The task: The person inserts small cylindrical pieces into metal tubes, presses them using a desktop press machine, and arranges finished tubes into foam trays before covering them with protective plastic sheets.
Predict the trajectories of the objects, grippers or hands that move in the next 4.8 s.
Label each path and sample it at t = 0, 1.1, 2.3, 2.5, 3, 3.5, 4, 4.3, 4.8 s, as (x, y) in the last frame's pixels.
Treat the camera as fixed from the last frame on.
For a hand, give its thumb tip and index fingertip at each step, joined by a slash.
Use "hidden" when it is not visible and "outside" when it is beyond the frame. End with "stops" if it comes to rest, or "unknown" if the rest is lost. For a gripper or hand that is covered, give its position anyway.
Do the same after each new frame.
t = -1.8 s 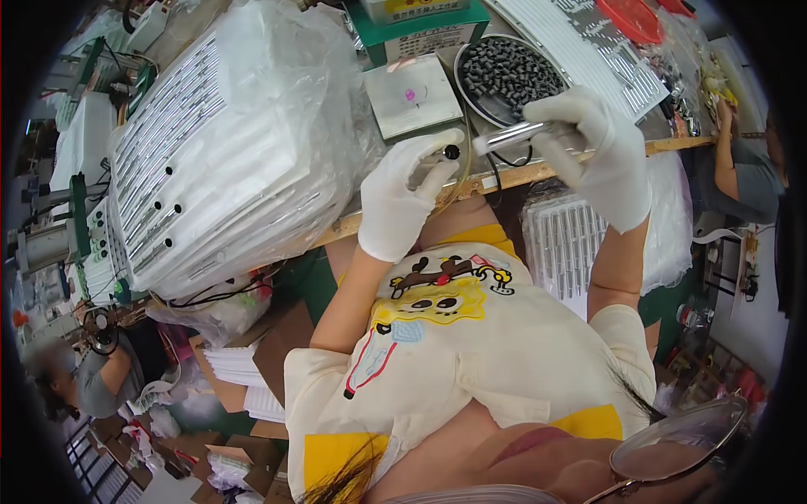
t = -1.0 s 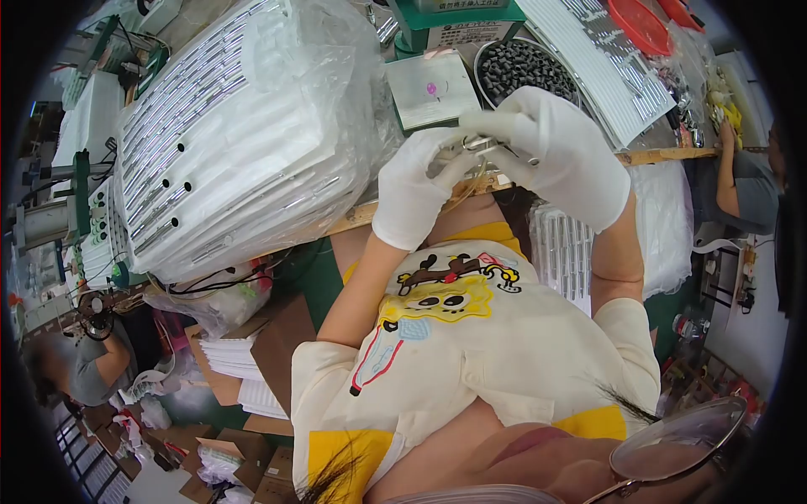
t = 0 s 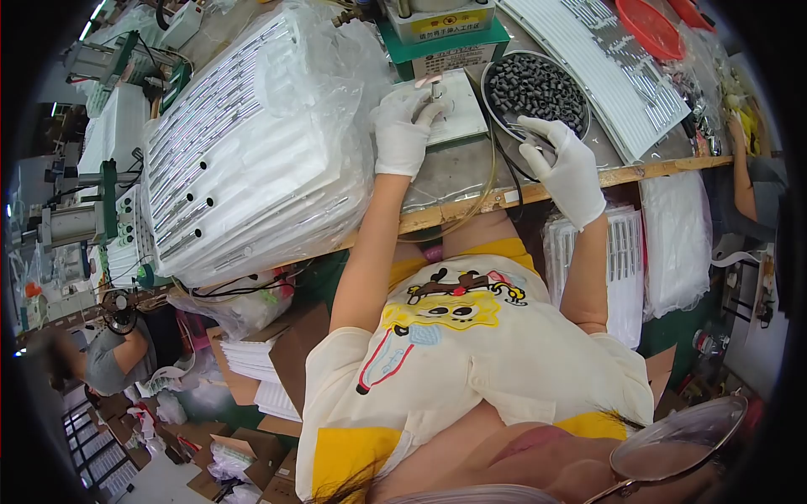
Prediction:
metal tweezers: (532, 137) (527, 127) (554, 129) (567, 130) (567, 134) (570, 131) (564, 126) (486, 178) (470, 179)
shiny metal tube: (432, 96) (455, 120) (444, 172) stops
shiny metal tube: (193, 213) (193, 213) (193, 213) (193, 213) (200, 208) (196, 213) (208, 179) (408, 169) (432, 175)
silver cylindrical insert: (436, 86) (451, 103) hidden hidden hidden hidden hidden hidden hidden
left hand: (442, 107)/(434, 93) (455, 134)/(458, 127) (426, 195)/(429, 174) (205, 214)/(189, 184) (195, 225)/(190, 200) (199, 218)/(191, 206) (219, 194)/(204, 180) (396, 186)/(383, 165) (412, 185)/(412, 164)
right hand: (524, 148)/(525, 122) (504, 132)/(500, 104) (557, 134)/(560, 127) (568, 133)/(571, 128) (567, 134)/(569, 134) (569, 130)/(570, 128) (569, 129)/(567, 119) (517, 183)/(509, 168) (499, 187)/(487, 172)

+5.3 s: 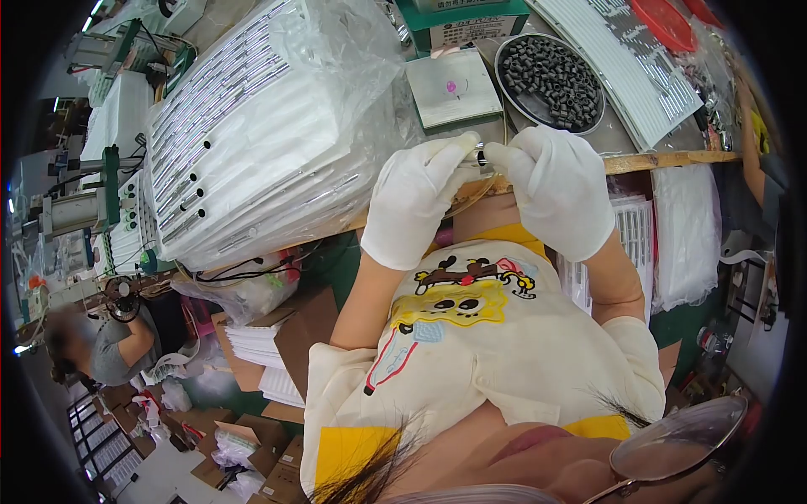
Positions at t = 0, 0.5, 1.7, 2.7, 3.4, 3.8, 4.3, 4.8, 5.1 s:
metal tweezers: (497, 153) (505, 152) hidden (521, 112) (544, 101) (544, 106) (552, 107) (527, 135) (554, 122)
shiny metal tube: (467, 155) (472, 150) (467, 151) (462, 111) (448, 73) (443, 78) (473, 97) (479, 156) (458, 157)
silver cylindrical insert: hidden hidden hidden (489, 105) (452, 62) (460, 69) (472, 80) (493, 144) hidden
left hand: (462, 173)/(474, 140) (467, 157)/(476, 134) (485, 163)/(482, 134) (477, 121)/(463, 100) (455, 89)/(450, 72) (464, 87)/(444, 76) (471, 114)/(468, 101) (470, 175)/(477, 155) (456, 167)/(455, 145)
right hand: (514, 172)/(494, 151) (541, 175)/(519, 148) (665, 92)/(672, 91) (495, 118)/(489, 78) (538, 112)/(540, 89) (537, 116)/(540, 94) (531, 111)/(529, 80) (504, 150)/(490, 130) (509, 136)/(508, 109)

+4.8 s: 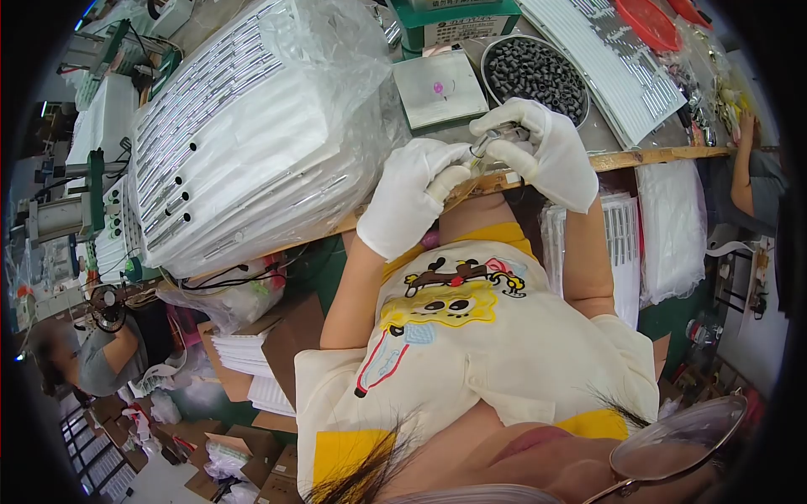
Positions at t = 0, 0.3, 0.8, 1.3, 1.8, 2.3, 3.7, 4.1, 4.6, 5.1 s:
metal tweezers: (517, 132) (542, 120) (567, 109) (577, 124) (579, 122) (528, 133) hidden (629, 99) (609, 110) (582, 126)
shiny metal tube: (469, 154) (447, 156) stops
shiny metal tube: (170, 228) (170, 228) (170, 228) (176, 229) (149, 227) (441, 132) (466, 146) (463, 163) (462, 170) (465, 171)
left hand: (460, 173)/(467, 153) (444, 167)/(444, 145) (421, 177)/(426, 161) (178, 233)/(171, 211) (167, 232)/(153, 220) (442, 148)/(437, 123) (466, 154)/(476, 125) (480, 172)/(483, 145) (483, 182)/(484, 151) (483, 178)/(486, 143)
right hand: (494, 148)/(480, 128) (497, 135)/(496, 108) (567, 112)/(568, 103) (577, 126)/(577, 121) (579, 125)/(579, 119) (550, 140)/(544, 124) (513, 154)/(493, 136) (632, 106)/(627, 88) (634, 69)/(640, 69) (630, 58)/(639, 61)

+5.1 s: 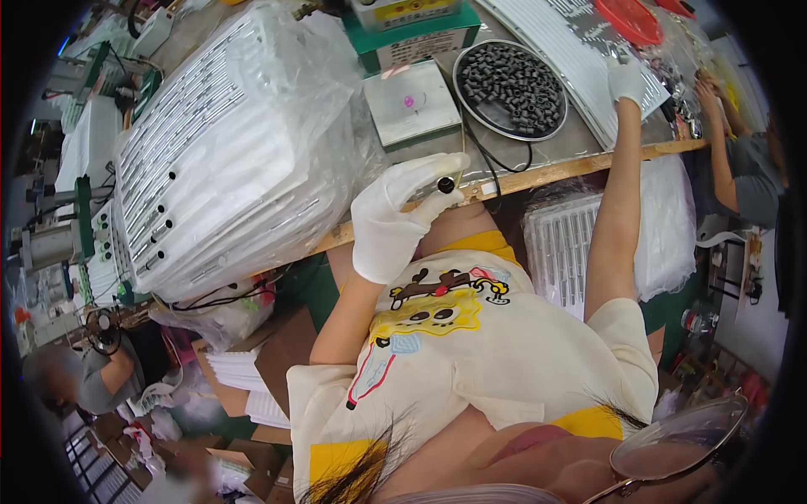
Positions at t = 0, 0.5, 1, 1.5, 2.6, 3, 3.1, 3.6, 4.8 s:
metal tweezers: (551, 138) (511, 165) (501, 116) hidden (510, 121) (504, 146) (505, 149) (507, 120) (552, 124)
shiny metal tube: (434, 190) (429, 182) (411, 112) (402, 91) (452, 140) (459, 172) (461, 173) (424, 172) (421, 183)
silver cylindrical insert: hidden (470, 169) (420, 101) (405, 78) (456, 122) (472, 156) (474, 157) hidden hidden
left hand: (452, 197)/(452, 162) (449, 191)/(448, 156) (425, 124)/(412, 104) (419, 99)/(414, 84) (444, 161)/(457, 153) (446, 198)/(449, 200) (448, 203)/(451, 201) (414, 170)/(413, 154) (340, 215)/(353, 175)
right hand: (609, 56)/(618, 58) (470, 176)/(471, 156) (458, 130)/(468, 86) unknown

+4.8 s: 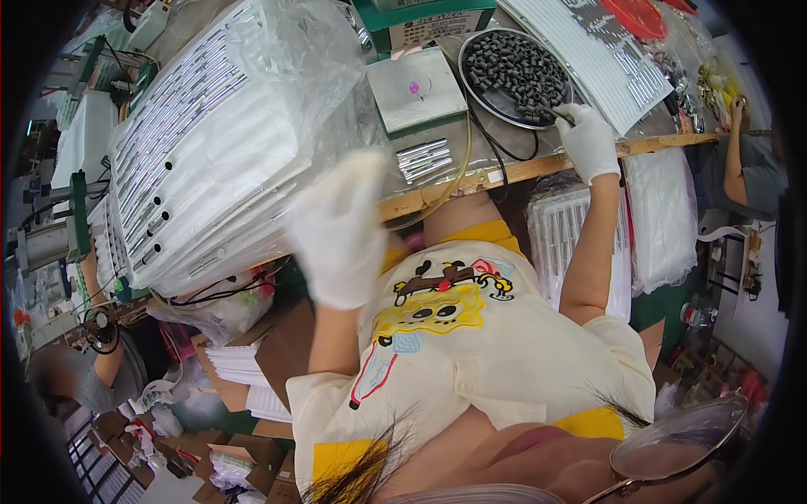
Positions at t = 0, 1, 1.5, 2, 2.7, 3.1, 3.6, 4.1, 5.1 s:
metal tweezers: (559, 113) (558, 113) (511, 132) (479, 158) (624, 82) (654, 68) hidden hidden (523, 95)
shiny metal tube: (144, 260) (139, 261) (418, 160) (443, 162) (451, 154) (428, 160) (436, 171) (440, 154) (416, 91)
silver cylindrical insert: hidden hidden hidden hidden hidden hidden hidden (651, 94) (424, 76)
small dark cylindrical piece: hidden hidden (484, 128) (467, 156) hidden hidden hidden hidden hidden
left hand: (346, 202)/(360, 160) (150, 263)/(141, 254) (420, 176)/(413, 144) (443, 175)/(443, 148) (454, 166)/(456, 134) (455, 166)/(451, 138) (471, 174)/(460, 138) (459, 159)/(456, 125) (432, 103)/(414, 85)
right hand: (559, 116)/(558, 109) (560, 116)/(559, 108) (539, 139)/(530, 123) (513, 165)/(490, 146) (517, 166)/(500, 153) (646, 81)/(651, 76) (633, 102)/(641, 102) (639, 90)/(645, 89) (495, 117)/(500, 71)

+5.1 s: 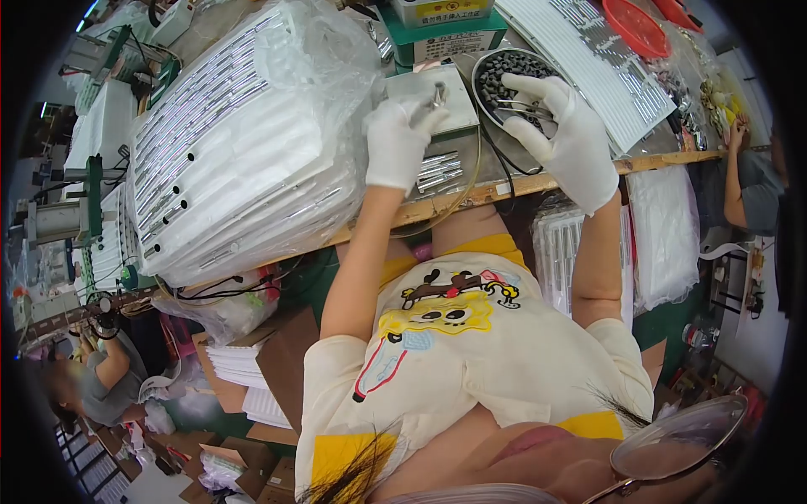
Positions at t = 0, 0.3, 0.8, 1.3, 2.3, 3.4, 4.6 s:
metal tweezers: (530, 108) (539, 127) (539, 133) (539, 130) (492, 138) (543, 108) (562, 136)
shiny metal tube: (432, 103) (422, 91) (422, 90) (425, 91) (444, 137) (444, 183) (441, 187)
silver cylindrical insert: (440, 91) (429, 78) (428, 78) (430, 78) (463, 133) hidden hidden
left hand: (446, 116)/(430, 99) (437, 99)/(429, 83) (443, 100)/(426, 85) (442, 98)/(431, 91) (430, 156)/(426, 139) (416, 173)/(427, 148) (175, 223)/(172, 195)
right hand: (504, 128)/(509, 87) (522, 137)/(526, 108) (524, 137)/(527, 115) (523, 133)/(524, 112) (476, 143)/(473, 123) (538, 116)/(540, 107) (562, 140)/(567, 141)

